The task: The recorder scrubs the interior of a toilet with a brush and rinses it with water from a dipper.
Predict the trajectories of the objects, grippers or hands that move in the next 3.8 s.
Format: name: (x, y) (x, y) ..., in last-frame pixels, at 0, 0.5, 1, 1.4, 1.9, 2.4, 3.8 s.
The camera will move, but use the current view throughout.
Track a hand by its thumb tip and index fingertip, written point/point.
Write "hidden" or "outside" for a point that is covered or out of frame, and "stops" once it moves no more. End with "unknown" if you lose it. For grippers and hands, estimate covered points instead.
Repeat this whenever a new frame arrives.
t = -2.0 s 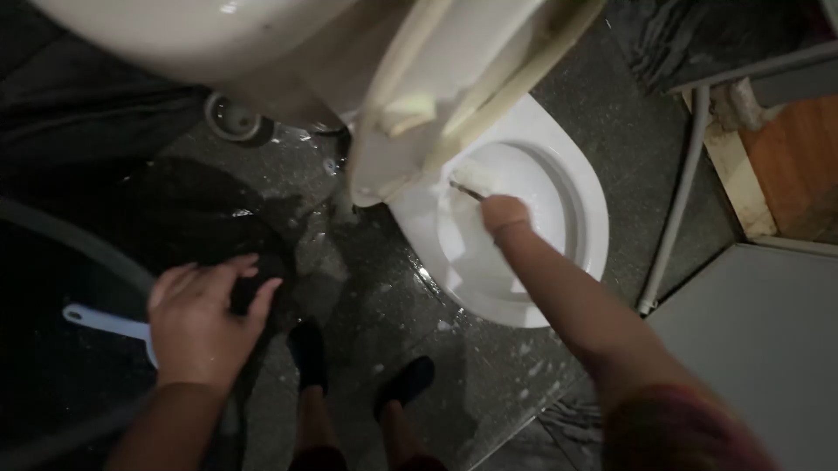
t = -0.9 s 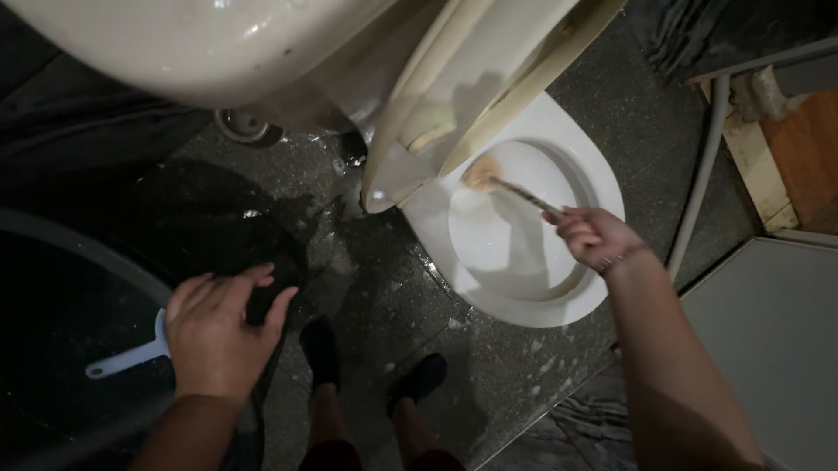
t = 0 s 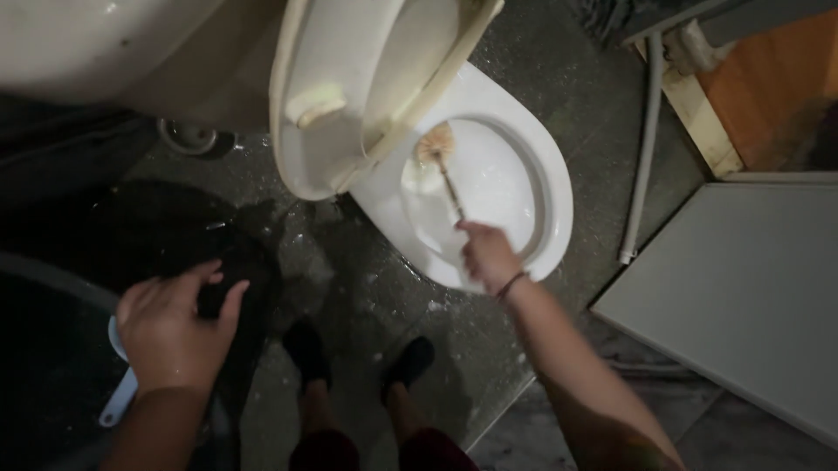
toilet brush with tan bristles: (446, 181) (460, 182) (445, 227) (470, 241) (461, 248) (446, 259) (473, 221)
light blue plastic water dipper: (120, 343) (120, 343) (168, 336) (164, 323) (145, 343) (132, 402) (457, 302)
left hand: (237, 288)/(214, 271) (228, 281)/(202, 265) (218, 361)/(159, 383) (231, 342)/(232, 346) (199, 392)/(195, 407) (203, 463)/outside (444, 382)/(420, 385)
right hand: (470, 227)/(454, 229) (470, 231)/(458, 232) (461, 285)/(440, 283) (482, 289)/(462, 287) (470, 298)/(450, 298) (446, 292)/(432, 300) (457, 273)/(451, 263)

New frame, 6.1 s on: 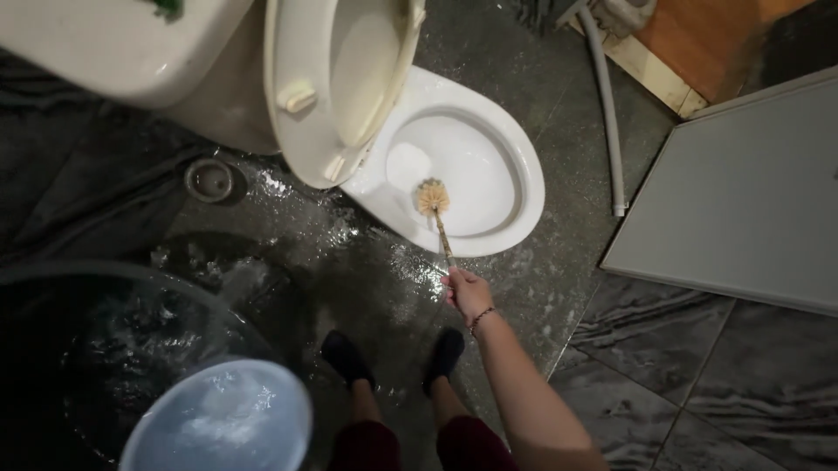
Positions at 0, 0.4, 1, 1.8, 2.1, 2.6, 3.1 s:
toilet brush with tan bristles: (440, 228) (436, 222) (454, 244) (458, 212) (461, 216) (492, 205) (507, 200)
light blue plastic water dipper: hidden hidden (472, 171) (103, 394) (196, 419) (250, 371) (335, 295)
right hand: (452, 268)/(445, 271) (446, 263)/(445, 263) (454, 249)/(446, 257) (474, 257)/(464, 260) (488, 269)/(479, 274) (499, 270)/(490, 272) (512, 266)/(502, 268)

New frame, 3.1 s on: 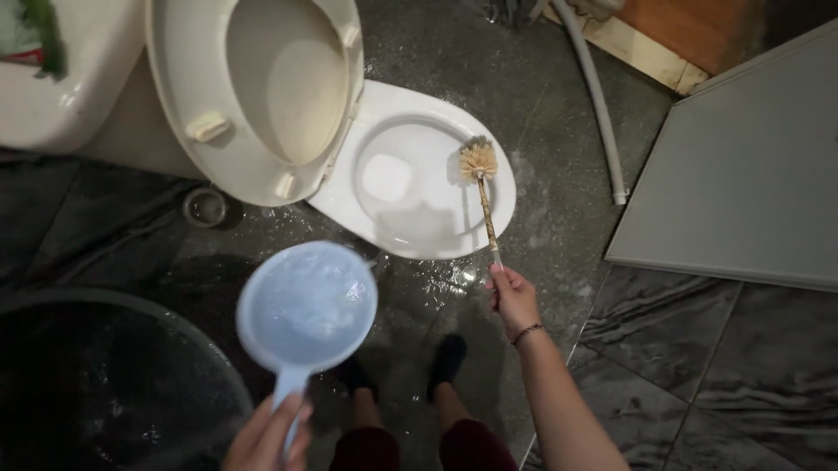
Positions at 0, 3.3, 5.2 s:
toilet brush with tan bristles: (484, 201) (485, 206) (505, 194)
light blue plastic water dipper: (306, 311) hidden (311, 278)
right hand: (495, 268)/(486, 271) (496, 266)/(488, 271) (524, 253)/(515, 257)

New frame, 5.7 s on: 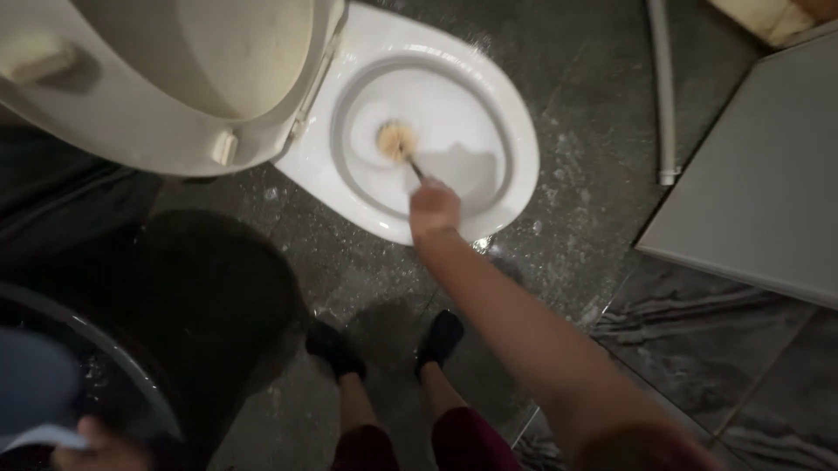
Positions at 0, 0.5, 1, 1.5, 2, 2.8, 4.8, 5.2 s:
toilet brush with tan bristles: (410, 160) (385, 194) (378, 172) (392, 147) (388, 148) (377, 180) (392, 143) (385, 150)
light blue plastic water dipper: (158, 333) (50, 374) (51, 384) (46, 391) (49, 379) (35, 388) (43, 380) (32, 393)
right hand: (428, 201)/(433, 197) (421, 243)/(424, 249) (404, 215)/(409, 233) (398, 193)/(396, 204) (398, 187)/(397, 202) (420, 229)/(426, 234) (417, 150)/(421, 150) (420, 174)/(421, 164)

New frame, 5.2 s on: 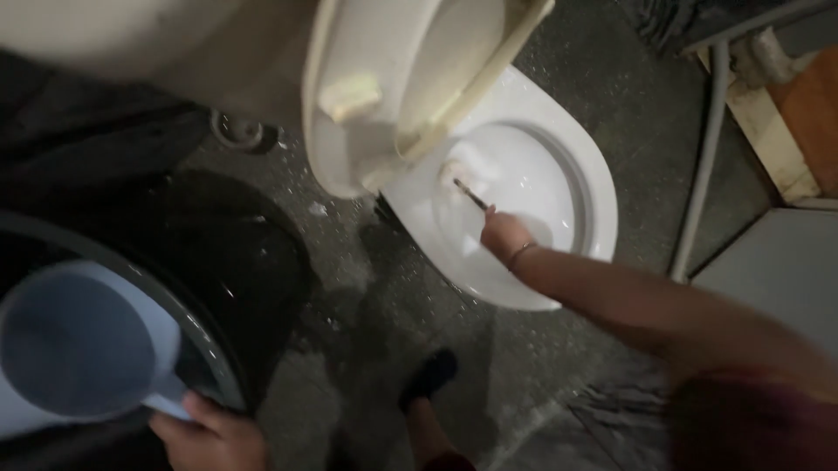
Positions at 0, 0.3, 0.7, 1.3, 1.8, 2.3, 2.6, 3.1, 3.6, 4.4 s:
toilet brush with tan bristles: (469, 194) (472, 178) (476, 190) (493, 189) (483, 201) (484, 211) (520, 196) (543, 216) (499, 220) (481, 251)
light blue plastic water dipper: (81, 345) (85, 333) (101, 333) (119, 334) (117, 330) (119, 325) (121, 330) (128, 330) stops
left hand: (191, 391)/(191, 414) (197, 388)/(194, 409) (204, 387)/(197, 408) (209, 391)/(199, 407) (206, 389)/(195, 404) (207, 385)/(197, 404) (206, 384)/(193, 401) (216, 386)/(207, 404) (220, 383)/(212, 403) (214, 385)/(200, 397)
right hand: (496, 229)/(496, 219) (495, 201)/(502, 209) (501, 211)/(499, 204) (525, 200)/(531, 206) (515, 234)/(521, 236) (533, 247)/(534, 250) (568, 238)/(570, 218) (598, 252)/(599, 253) (537, 253)/(545, 260) (509, 287)/(508, 294)

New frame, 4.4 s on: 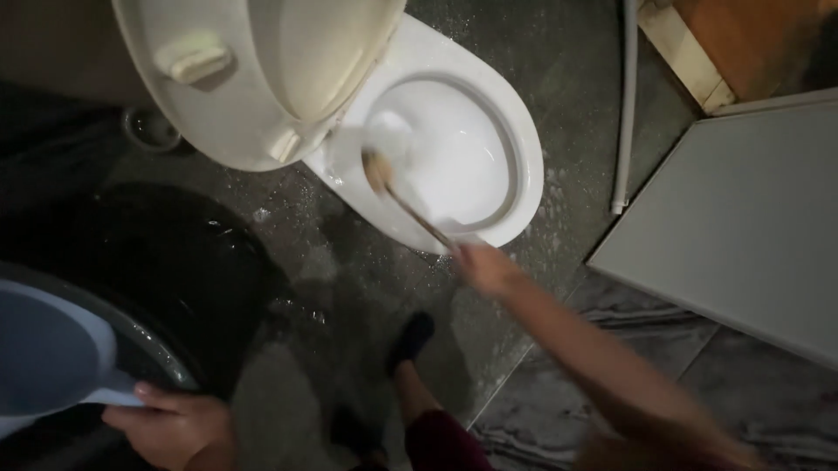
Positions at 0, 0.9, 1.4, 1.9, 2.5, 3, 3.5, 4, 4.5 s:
toilet brush with tan bristles: (409, 209) (414, 164) (430, 167) (413, 250) (518, 227) (536, 233) (544, 199) (451, 256) (245, 257)
light blue plastic water dipper: (42, 356) (5, 377) (9, 373) outside outside outside (35, 375) outside (89, 354)
left hand: (150, 395)/(143, 412) (140, 383)/(134, 403) (153, 383)/(148, 410) (148, 385)/(137, 405) (137, 386)/(125, 405) (140, 385)/(133, 410) (138, 392)/(138, 413) (126, 389)/(121, 395) (152, 374)/(152, 369)
right hand: (442, 237)/(445, 245) (447, 219)/(443, 212) (483, 216)/(482, 214) (444, 304)/(447, 303) (571, 279)/(575, 280) (595, 307)/(601, 306) (590, 258)/(597, 258) (483, 328)/(479, 353) (290, 305)/(300, 311)

